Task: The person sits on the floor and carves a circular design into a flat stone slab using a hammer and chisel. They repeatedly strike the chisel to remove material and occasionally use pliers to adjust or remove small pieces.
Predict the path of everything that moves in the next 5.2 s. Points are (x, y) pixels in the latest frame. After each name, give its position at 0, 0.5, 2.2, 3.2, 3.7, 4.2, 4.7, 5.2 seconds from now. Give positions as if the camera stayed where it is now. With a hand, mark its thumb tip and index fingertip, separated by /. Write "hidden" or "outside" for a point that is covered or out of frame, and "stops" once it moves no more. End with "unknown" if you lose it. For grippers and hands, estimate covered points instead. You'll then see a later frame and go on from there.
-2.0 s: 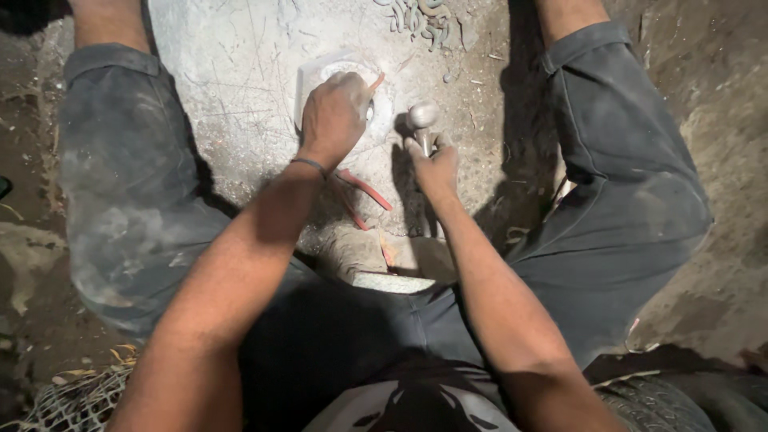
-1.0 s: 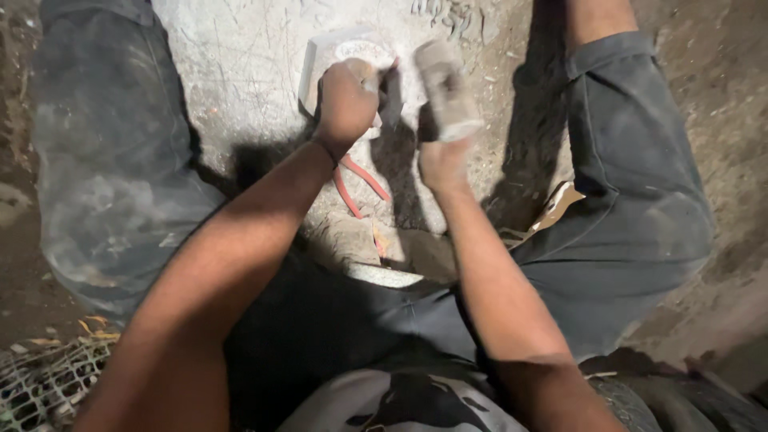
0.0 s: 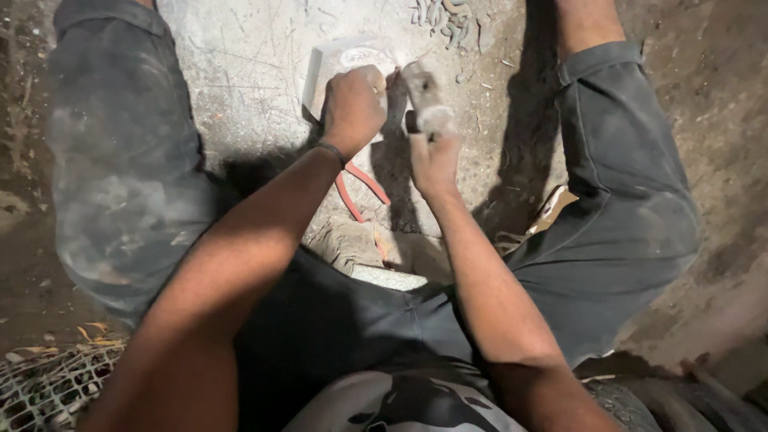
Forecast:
left hand: (380, 90)/(379, 89) (381, 88)/(378, 89) outside (382, 3)/(366, 0) (385, 4)/(363, 1) (386, 3)/outside (391, 38)/(375, 22) (380, 12)/(366, 7)
right hand: (412, 121)/(416, 124) (413, 113)/(421, 124) (390, 115)/(397, 111) (385, 112)/(390, 103) (397, 107)/(399, 97) (392, 101)/(397, 91) (395, 115)/(398, 104) (399, 81)/(402, 70)

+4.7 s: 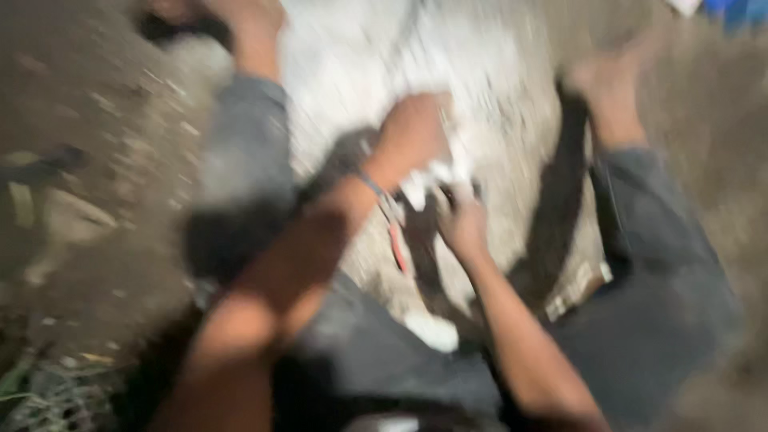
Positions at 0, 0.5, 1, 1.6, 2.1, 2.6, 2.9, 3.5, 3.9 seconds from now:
white woven sack with orange stripe: (578, 289) hidden hidden hidden (577, 327) (598, 331) (564, 259) stops
left hand: (457, 134)/(446, 121) (452, 115)/(440, 110) (472, 156)/(480, 138) (492, 151)/(505, 137) (378, 132)/(377, 132) (394, 130)/(391, 128) (409, 113)/(408, 111) (428, 97)/(426, 86) (433, 95)/(428, 85)
right hand: (446, 190)/(449, 182) (452, 165)/(455, 156) (481, 163)/(479, 154) (492, 161)/(493, 154) (601, 294)/(606, 301) (562, 307)/(573, 309) (720, 260)/(718, 252) (484, 75)/(489, 71) (478, 71)/(482, 68)

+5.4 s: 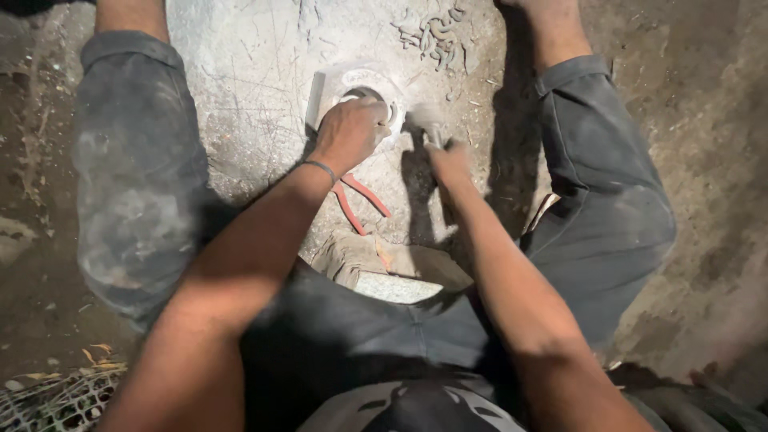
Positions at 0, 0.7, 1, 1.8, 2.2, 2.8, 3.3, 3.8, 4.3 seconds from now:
small steel sledge hammer: (433, 137) (486, 136) (443, 137) (422, 150) (437, 141) (425, 147) (418, 154) (442, 144) (435, 158)
left hand: (388, 129)/(380, 125) (382, 127)/(382, 125) (387, 126)/(380, 121) (379, 127)/(384, 117) (387, 119)/(377, 116) (376, 118)/(379, 120) (376, 120)/(380, 121) stops
right hand: (424, 142)/(435, 147) (437, 144)/(441, 150) (419, 145)/(422, 144) (405, 157)/(414, 164) (417, 151)/(420, 155) (412, 138)/(424, 134) (401, 161)/(413, 167) (414, 156)/(420, 165) (424, 164)/(441, 161)

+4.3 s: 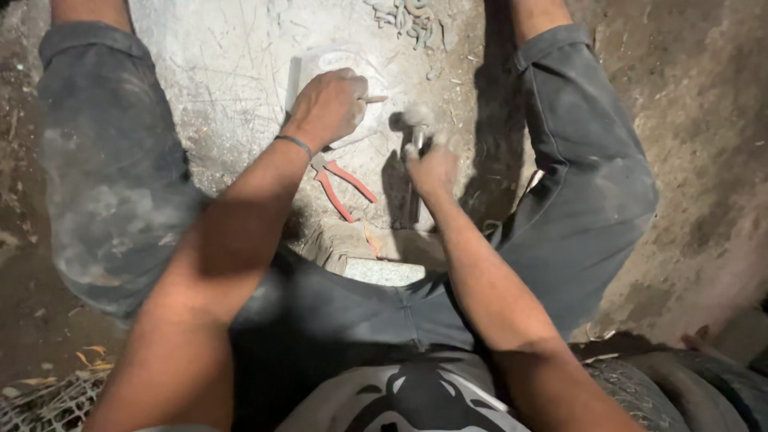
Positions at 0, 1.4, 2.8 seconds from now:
small steel sledge hammer: (419, 137) (447, 117) hidden
short piece of coated wire: (374, 100) hidden (397, 101)
left hand: (361, 101)/(358, 101) (351, 103)/(357, 106) (391, 117)/(391, 108)
right hand: (409, 144)/(426, 141) (411, 134)/(415, 137) (402, 110)/(400, 101)

